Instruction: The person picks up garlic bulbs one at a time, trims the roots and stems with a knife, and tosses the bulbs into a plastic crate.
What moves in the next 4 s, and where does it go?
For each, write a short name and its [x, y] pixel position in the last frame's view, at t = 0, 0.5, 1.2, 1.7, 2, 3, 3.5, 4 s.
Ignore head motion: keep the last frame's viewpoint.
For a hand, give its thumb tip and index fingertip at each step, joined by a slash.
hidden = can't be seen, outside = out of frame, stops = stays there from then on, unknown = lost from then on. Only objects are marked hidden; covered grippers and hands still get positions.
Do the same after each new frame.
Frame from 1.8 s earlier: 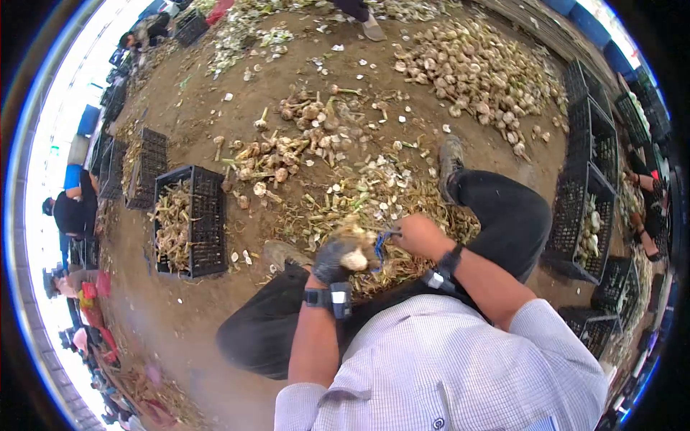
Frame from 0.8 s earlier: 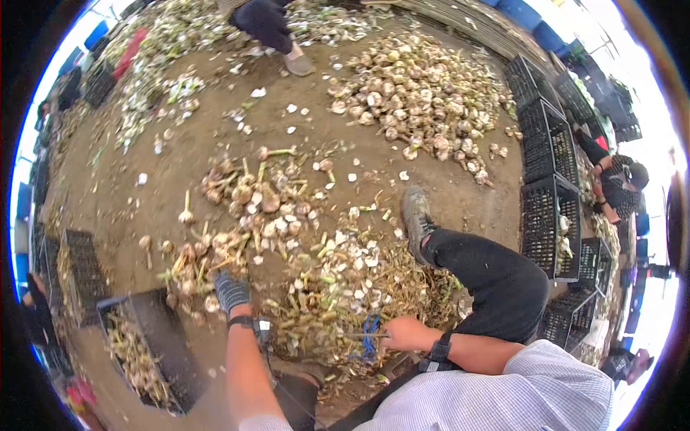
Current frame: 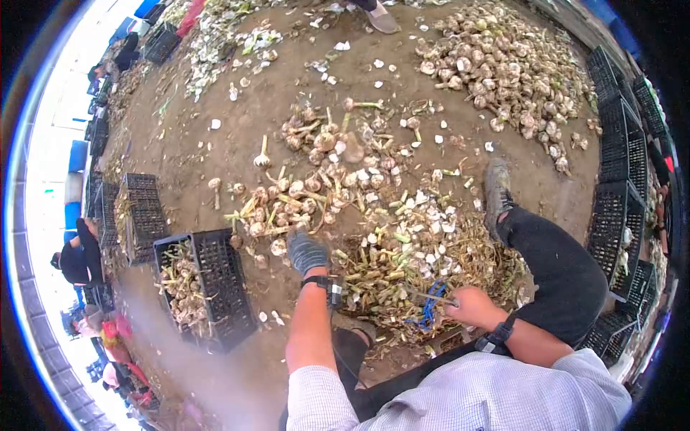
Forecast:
wide-bladed knife: [433, 298] [425, 299] [491, 279] [460, 354] [454, 355] [473, 327] [464, 329] [455, 286]
garlic bulb: hidden hidden [466, 320] [449, 321] [446, 339] [434, 343] [433, 350] [445, 294]
left hand: [317, 239]/[301, 227] [322, 249]/[317, 239] [484, 335]/[468, 301] [460, 344]/[457, 328] [458, 356]/[454, 341] [447, 348]/[440, 324] [444, 351]/[443, 333] [444, 309]/[433, 281]
right hand: [447, 311]/[456, 303] [439, 309]/[451, 306] [481, 320]/[474, 310] [484, 355]/[488, 344] [478, 354]/[483, 342] [462, 347]/[471, 326] [461, 339]/[463, 329] [465, 305]/[472, 304]

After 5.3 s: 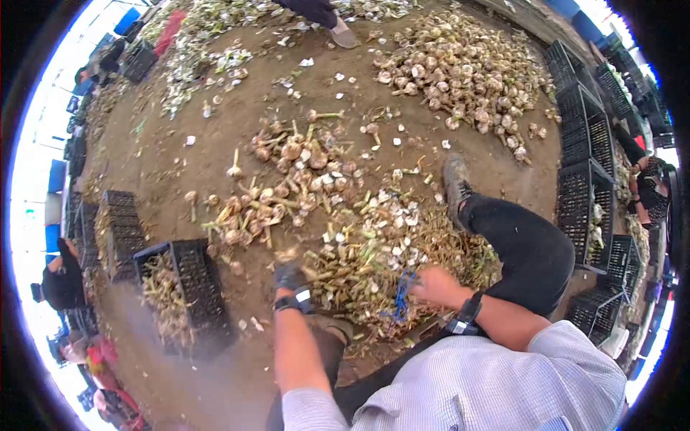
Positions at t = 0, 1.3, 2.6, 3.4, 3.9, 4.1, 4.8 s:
wide-bladed knife: [404, 278] [426, 322] [447, 301] [426, 277] [429, 270] [418, 273] [396, 260]
garlic bulb: [287, 258] [403, 294] [399, 326] [383, 330] hidden hidden hidden
left hand: [300, 267]/[297, 262] [411, 311]/[407, 300] [411, 326]/[409, 305] [373, 318]/[384, 305] [373, 226]/[351, 215] [319, 244]/[302, 241] [316, 237]/[303, 223]
right hand: [412, 287]/[421, 285] [448, 325]/[454, 312] [430, 328]/[432, 308] [437, 290]/[439, 284] [438, 277]/[449, 279] [427, 280]/[437, 278] [398, 268]/[410, 268]

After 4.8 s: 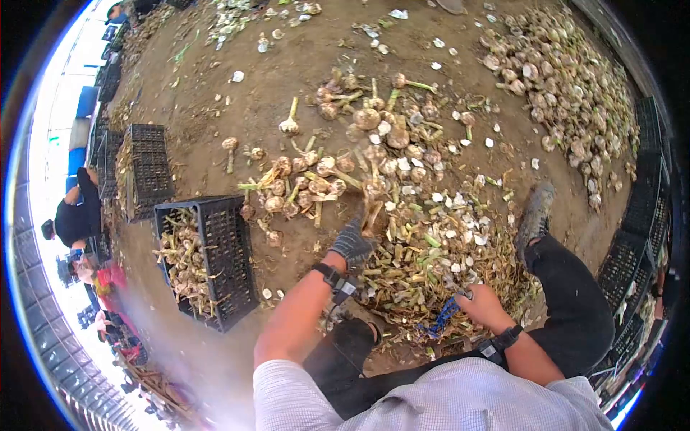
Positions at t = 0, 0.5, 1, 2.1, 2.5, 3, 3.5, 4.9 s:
wide-bladed knife: [457, 289] [445, 276] [439, 259] [434, 254] [436, 259] [438, 269] [444, 281] [440, 276]
handful of garlic bulbs: hidden hidden hidden [206, 150] [170, 236] hidden hidden hidden
left hand: [377, 234]/[364, 210] [294, 155]/[292, 147] [305, 162]/[307, 154] [211, 157]/[204, 150] [174, 240]/[159, 231] [281, 201]/[266, 192] [311, 204]/[308, 185] [311, 241]/[297, 235]
right hand: [458, 300]/[468, 300] [446, 287]/[458, 287] [440, 274]/[454, 276] [433, 268]/[446, 266] [436, 274]/[447, 272] [436, 281]/[446, 281] [440, 289]/[453, 289] [444, 297]/[452, 290]

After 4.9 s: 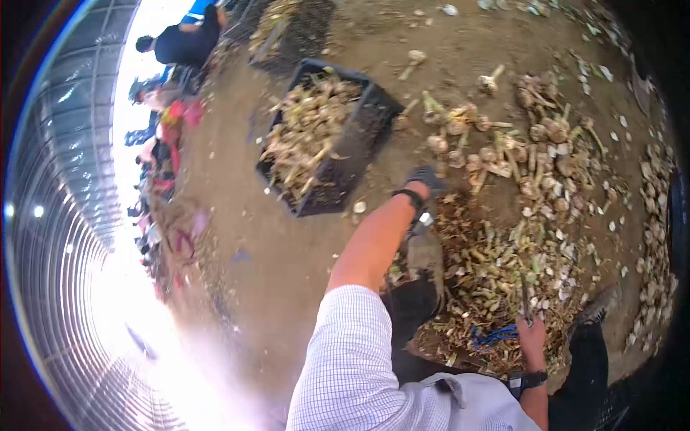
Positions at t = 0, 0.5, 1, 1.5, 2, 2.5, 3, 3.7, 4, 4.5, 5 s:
wide-bladed knife: [526, 300] [533, 320] [535, 330] [543, 345] [549, 381] [496, 401] [493, 394] [504, 392] [482, 402] [519, 357] [530, 394]
garlic bulb: hidden hidden hidden hidden [509, 378] [507, 376] [503, 372] [488, 386] [494, 385] [487, 394] [501, 353]
left hand: [451, 190]/[436, 176] [520, 394]/[520, 351] outside/[421, 408] [501, 376]/[506, 334] [501, 394]/[515, 374] [496, 397]/[508, 380] [491, 394]/[501, 380] [486, 401]/[499, 388] [482, 408]/[494, 388] [488, 407]/[498, 394] [486, 385]/[500, 358]
right hand: [519, 319]/[523, 318] [522, 338]/[527, 330] [519, 351]/[522, 344] [514, 370]/[521, 347] [525, 403]/[527, 387] [501, 412]/[511, 408] [497, 407]/[509, 403] [503, 406]/[511, 405] [490, 412]/[502, 410] [517, 374]/[521, 372] [500, 405]/[514, 393]

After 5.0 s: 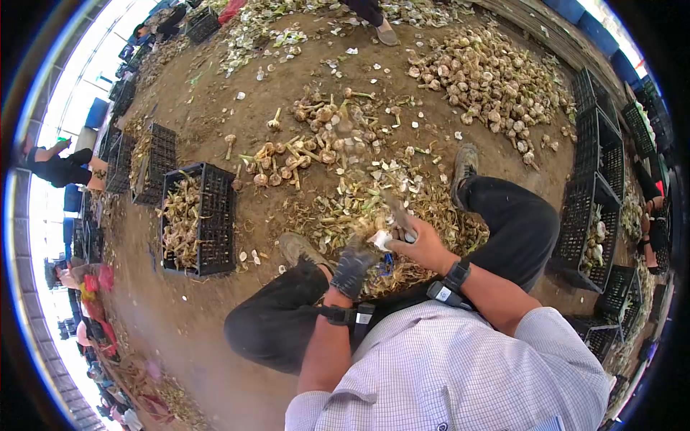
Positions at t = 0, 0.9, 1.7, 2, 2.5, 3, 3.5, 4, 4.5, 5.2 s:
wide-bladed knife: [400, 218] [396, 207] [480, 140] [430, 160] [413, 173] [397, 162] [387, 185] [404, 202] [393, 240] [418, 196]
garlic bulb: [364, 232] [374, 246] hidden hidden hidden hidden hidden hidden hidden hidden
garlic bulb: hidden hidden hidden hidden [321, 191] [383, 215] [381, 233] [392, 221] stops
left hand: [383, 261]/[374, 239] [388, 259]/[380, 246] [336, 209]/[318, 209] [305, 192]/[289, 193] [330, 200]/[330, 199] [376, 234]/[374, 230] [391, 253]/[373, 235] [399, 240]/[389, 216] [403, 246]/[402, 237] [404, 238]/[394, 215]
right hand: [389, 246]/[392, 232] [400, 239]/[406, 238] [460, 158]/[461, 159] [420, 182]/[427, 183] [406, 196]/[411, 193] [405, 185]/[396, 178] [395, 225]/[389, 210] [412, 226]/[413, 222] [416, 246]/[420, 234] [423, 220]/[426, 224]

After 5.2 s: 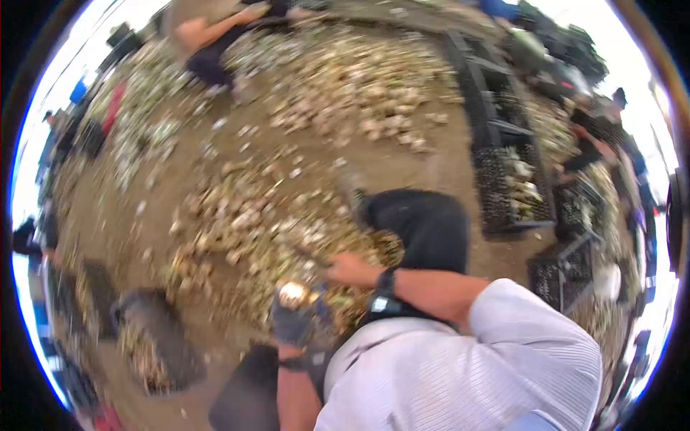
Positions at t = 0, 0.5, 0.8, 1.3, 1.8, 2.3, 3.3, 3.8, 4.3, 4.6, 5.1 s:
wide-bladed knife: [308, 255] [300, 291] [308, 283] [308, 271] [387, 146] [326, 191] [298, 226] [305, 286] [306, 300] [307, 255] [308, 306]
garlic bulb: [292, 294] [300, 305] [305, 312] [315, 238] [328, 159] hidden hidden hidden hidden hidden hidden
garlic bulb: hidden hidden hidden hidden hidden hidden hidden [294, 304] [298, 294] [309, 292] [301, 290]
left hand: [312, 300]/[294, 284] [321, 299]/[314, 291] [303, 301]/[306, 294] [304, 311]/[304, 306] [305, 295]/[295, 283] [254, 278]/[236, 277] [268, 283]/[266, 271] [307, 310]/[306, 300] [315, 308]/[317, 297] [322, 307]/[292, 283] [317, 310]/[312, 300]
right hand: [321, 277]/[331, 275] [318, 298]/[316, 278] [323, 291]/[324, 279] [327, 284]/[336, 278] [358, 191]/[359, 188] [325, 224]/[330, 220] [311, 245]/[315, 243] [333, 291]/[338, 282] [319, 306]/[317, 290] [311, 291]/[312, 284] [326, 305]/[327, 294]

